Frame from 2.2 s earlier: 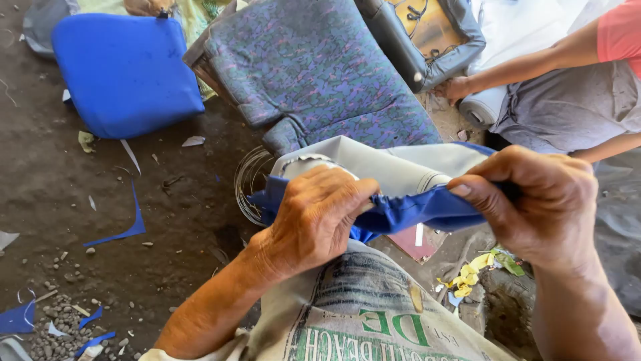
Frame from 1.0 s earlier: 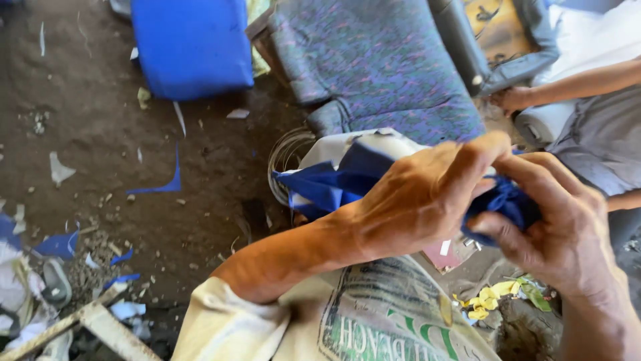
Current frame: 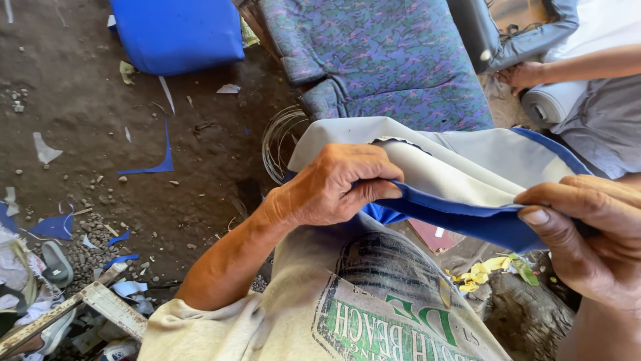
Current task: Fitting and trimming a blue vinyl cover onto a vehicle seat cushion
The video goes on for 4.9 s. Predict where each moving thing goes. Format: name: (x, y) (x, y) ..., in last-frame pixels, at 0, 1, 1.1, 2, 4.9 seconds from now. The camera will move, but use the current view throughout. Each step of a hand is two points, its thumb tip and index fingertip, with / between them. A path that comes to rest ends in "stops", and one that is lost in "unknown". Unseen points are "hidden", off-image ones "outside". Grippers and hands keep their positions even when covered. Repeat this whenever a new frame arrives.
blue vinyl seat cover: (441, 180) (417, 194) (411, 195) (437, 184) (336, 41)
left hand: (398, 190)/(399, 185) (451, 193)/(425, 192) (447, 186)/(420, 188) (380, 157)/(386, 144) unknown
right hand: (525, 206)/(519, 196) (472, 216)/(472, 187) (438, 194)/(469, 187) (548, 156)/(502, 144) (597, 90)/(588, 108)

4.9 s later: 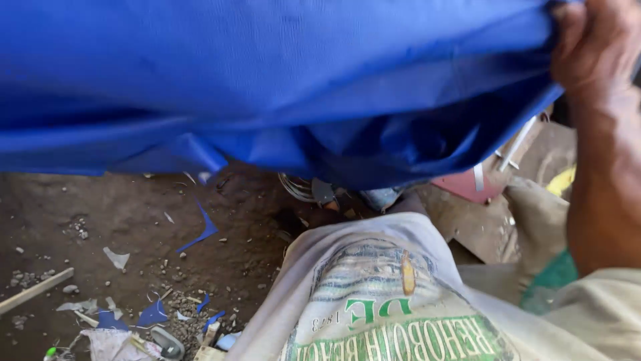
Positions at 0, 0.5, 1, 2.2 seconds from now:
blue vinyl seat cover: (290, 80) (364, 29) (381, 59) (416, 107)
right hand: (572, 1)/(573, 20) outside/(566, 27) (503, 55)/(495, 74) (483, 134)/(484, 127)

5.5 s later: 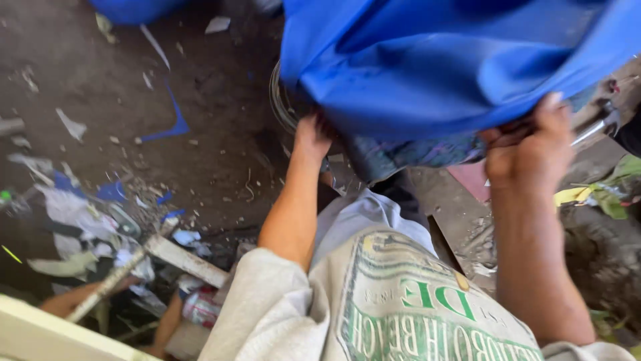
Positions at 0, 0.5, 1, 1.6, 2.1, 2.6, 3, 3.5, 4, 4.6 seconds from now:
blue vinyl seat cover: (441, 55) (365, 77) (576, 81) (561, 65) (505, 170) stops
black-handled pliers: hidden hidden hidden hidden hidden hidden (482, 194) (387, 221) (374, 196) (375, 191)
long thin metal wire: hidden hidden (308, 185) (466, 170) (506, 180) (534, 159) outside outside (379, 354) (382, 324)
left hand: (320, 109)/(322, 108) (283, 70)/(282, 67) (417, 171)/(408, 165) (335, 150)/(337, 150) (337, 153)/(343, 155) (371, 131)/(374, 133) (377, 161)/(377, 162) (359, 173)/(371, 164) (358, 175)/(357, 156) (360, 176)/(359, 160)
right hand: (550, 92)/(544, 108) (608, 52)/(582, 34) outside outside outside (477, 150)/(475, 148) (468, 199)/(466, 197) (379, 262)/(382, 225) (364, 220)/(377, 213) (366, 201)/(366, 213)

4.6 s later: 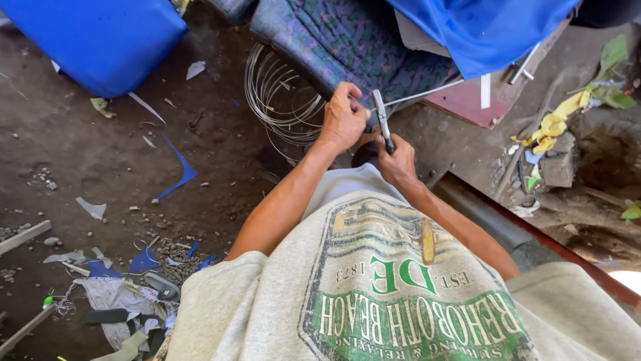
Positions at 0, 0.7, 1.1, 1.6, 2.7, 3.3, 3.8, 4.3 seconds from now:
black-handled pliers: (384, 124) (395, 126) (387, 115) (399, 137) (372, 149) (373, 128) (376, 125) (477, 99)
long thin metal wire: (421, 94) (416, 95) (377, 48) stops
left hand: (365, 111)/(358, 96) (355, 113)/(361, 114) (339, 116)/(347, 111) (356, 121)/(364, 115) (341, 105)/(342, 94) (346, 110)/(347, 101) (351, 102)/(352, 97) (249, 75)/(261, 68)
right hand: (378, 136)/(384, 149) (395, 147)/(403, 124) (382, 136)/(383, 141) (401, 164)/(403, 132) (388, 150)/(369, 194) (387, 167)/(382, 114) (380, 158)/(374, 115) (457, 112)/(472, 101)

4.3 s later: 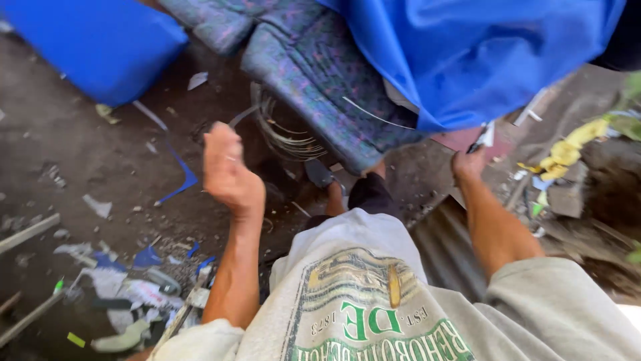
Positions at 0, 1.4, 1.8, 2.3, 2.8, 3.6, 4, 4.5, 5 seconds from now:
blue vinyl seat cover: (476, 55) (474, 45) (471, 41) (470, 44) (469, 35) (469, 35) (469, 35) (477, 42) (477, 37)
black-handled pliers: (478, 141) (457, 121) stops
short piece of thin metal wire: hidden (431, 124) (434, 113) (430, 111) (441, 92) (436, 109) (460, 102) (449, 90) (443, 86)
left hand: (223, 150)/(238, 137) (401, 73)/(391, 77) (402, 83)/(395, 83) (410, 80)/(404, 72) (400, 91)/(433, 60) (433, 93)/(441, 100) (422, 76)/(431, 84) (426, 84)/(430, 78) (430, 83)/(431, 80)
right hand: (456, 153)/(473, 143) (440, 149)/(437, 142) (445, 137)/(440, 129) (442, 137)/(438, 129) (451, 118)/(448, 100) (441, 115)/(436, 131) (473, 116)/(467, 122) (463, 102)/(458, 112) (455, 98)/(452, 110)

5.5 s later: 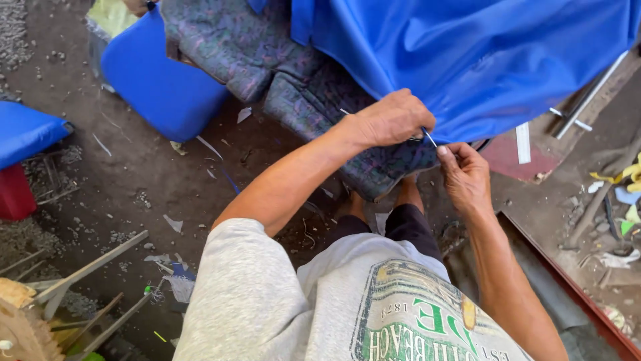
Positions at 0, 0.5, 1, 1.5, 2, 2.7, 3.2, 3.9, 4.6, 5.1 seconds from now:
blue vinyl seat cover: (471, 60) (462, 14) (469, 24) (474, 22) (475, 15) (481, 12) outside outside outside outside
short piece of thin metal wire: (431, 139) (442, 149) (440, 136) (447, 149) hidden hidden hidden hidden hidden hidden
left hand: (426, 136)/(426, 134) (428, 122)/(412, 125) (446, 128)/(431, 131) (456, 128)/(442, 140) (467, 117)/(453, 118) (461, 114)/(449, 128) (470, 137)/(468, 142) (351, 31)/(356, 25) (401, 2)/(399, 11) (390, 17)/outside
right hand: (442, 147)/(439, 156) (446, 183)/(440, 180) (442, 136)/(450, 133) (451, 157)/(450, 153) (458, 131)/(470, 126) (446, 146)/(458, 142) (358, 58)/(361, 59) (445, 36)/(442, 31) (450, 28)/(440, 16) (453, 40)/(445, 29)

